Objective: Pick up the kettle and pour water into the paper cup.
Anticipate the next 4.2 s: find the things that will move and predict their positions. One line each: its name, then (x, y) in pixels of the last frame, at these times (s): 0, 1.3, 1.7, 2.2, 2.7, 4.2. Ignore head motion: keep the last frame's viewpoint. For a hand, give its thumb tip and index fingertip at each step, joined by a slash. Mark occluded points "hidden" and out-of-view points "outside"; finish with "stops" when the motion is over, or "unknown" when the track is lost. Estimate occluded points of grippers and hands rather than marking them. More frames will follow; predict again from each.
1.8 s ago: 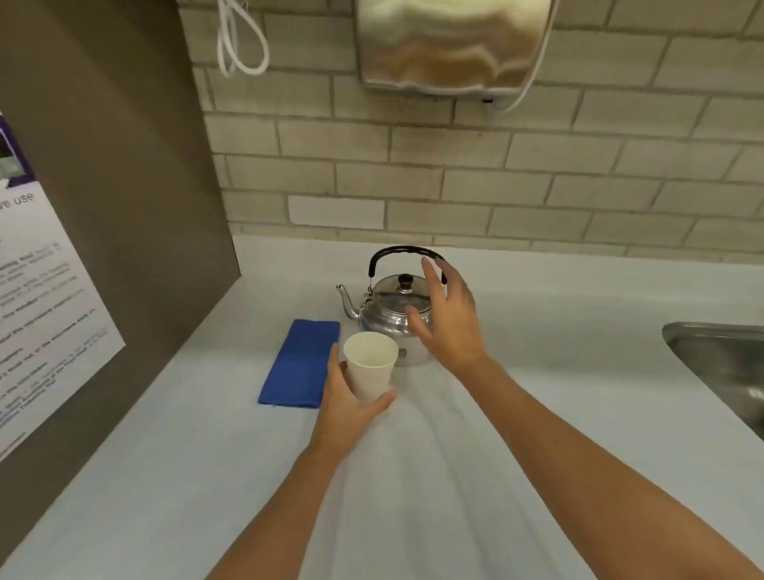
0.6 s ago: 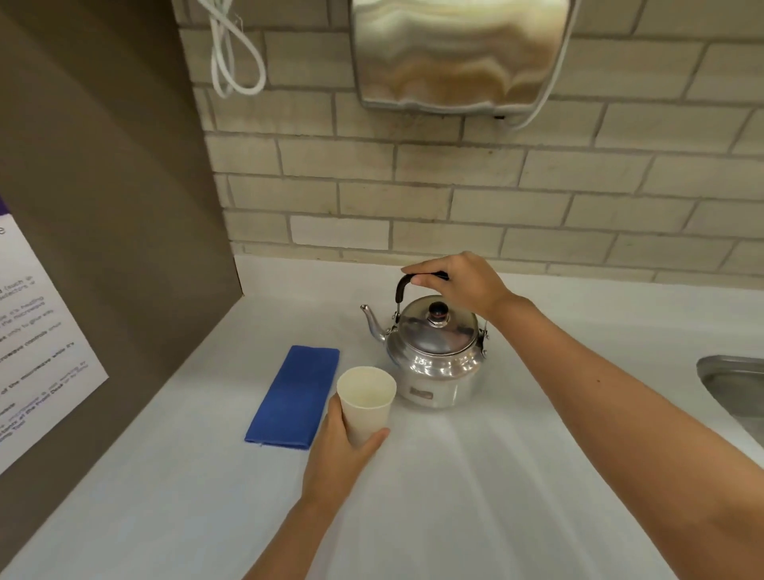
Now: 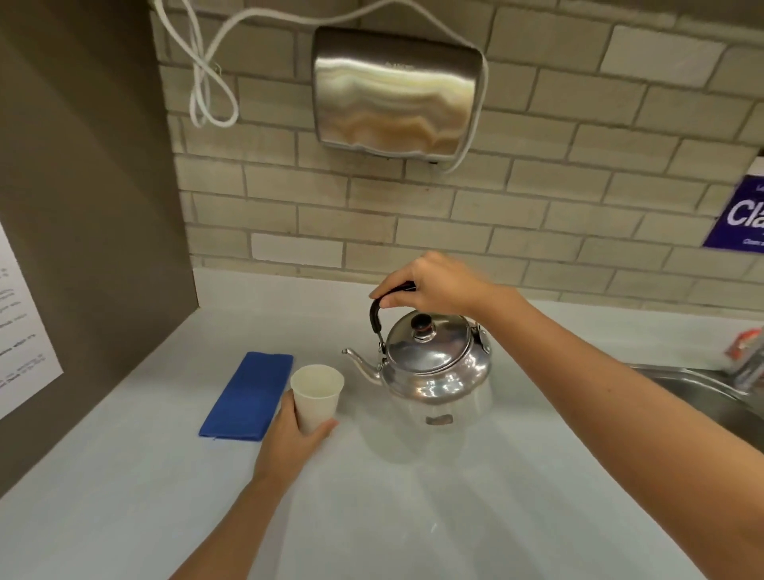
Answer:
silver kettle with black handle: (434, 368) (430, 349) (432, 349) (430, 350) (422, 351) (353, 354)
right hand: (380, 303)/(371, 295) (333, 318)/(325, 314) (334, 318)/(327, 315) (331, 320)/(325, 317) (322, 323)/(316, 320) (330, 289)/(325, 288)

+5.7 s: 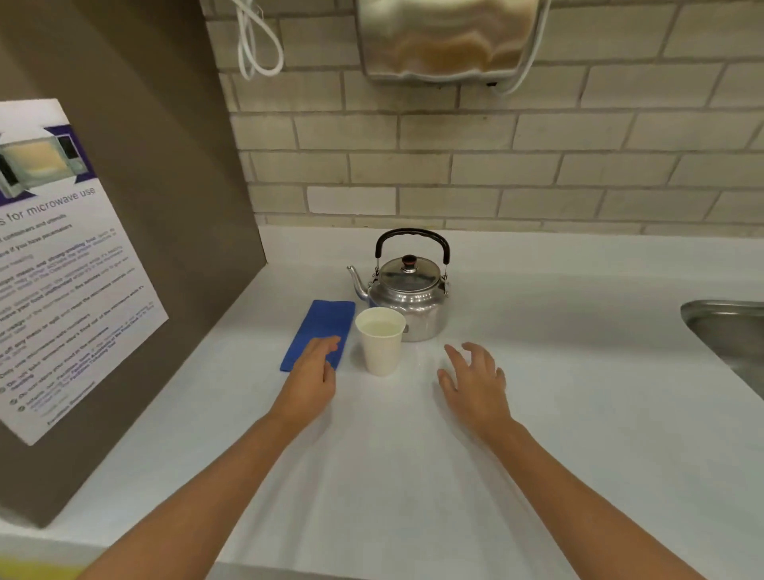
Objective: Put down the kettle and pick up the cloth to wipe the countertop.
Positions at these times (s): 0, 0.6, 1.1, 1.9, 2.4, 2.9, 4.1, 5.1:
folded blue cloth: (319, 334) (321, 339) (294, 373) (377, 475) (475, 406) (489, 377) (369, 482) (324, 355)
left hand: (323, 363)/(334, 340) (333, 319)/(333, 303) (307, 353)/(310, 329) (383, 438)/(354, 407) (482, 380)/(457, 354) (500, 350)/(476, 330) (399, 445)/(378, 405) (340, 333)/(339, 312)
right hand: (441, 367)/(448, 344) (451, 385)/(459, 361) (449, 383)/(459, 362) (500, 383)/(488, 366) (534, 374)/(521, 360) (553, 364)/(544, 347) (476, 366)/(474, 348) (442, 339)/(449, 326)

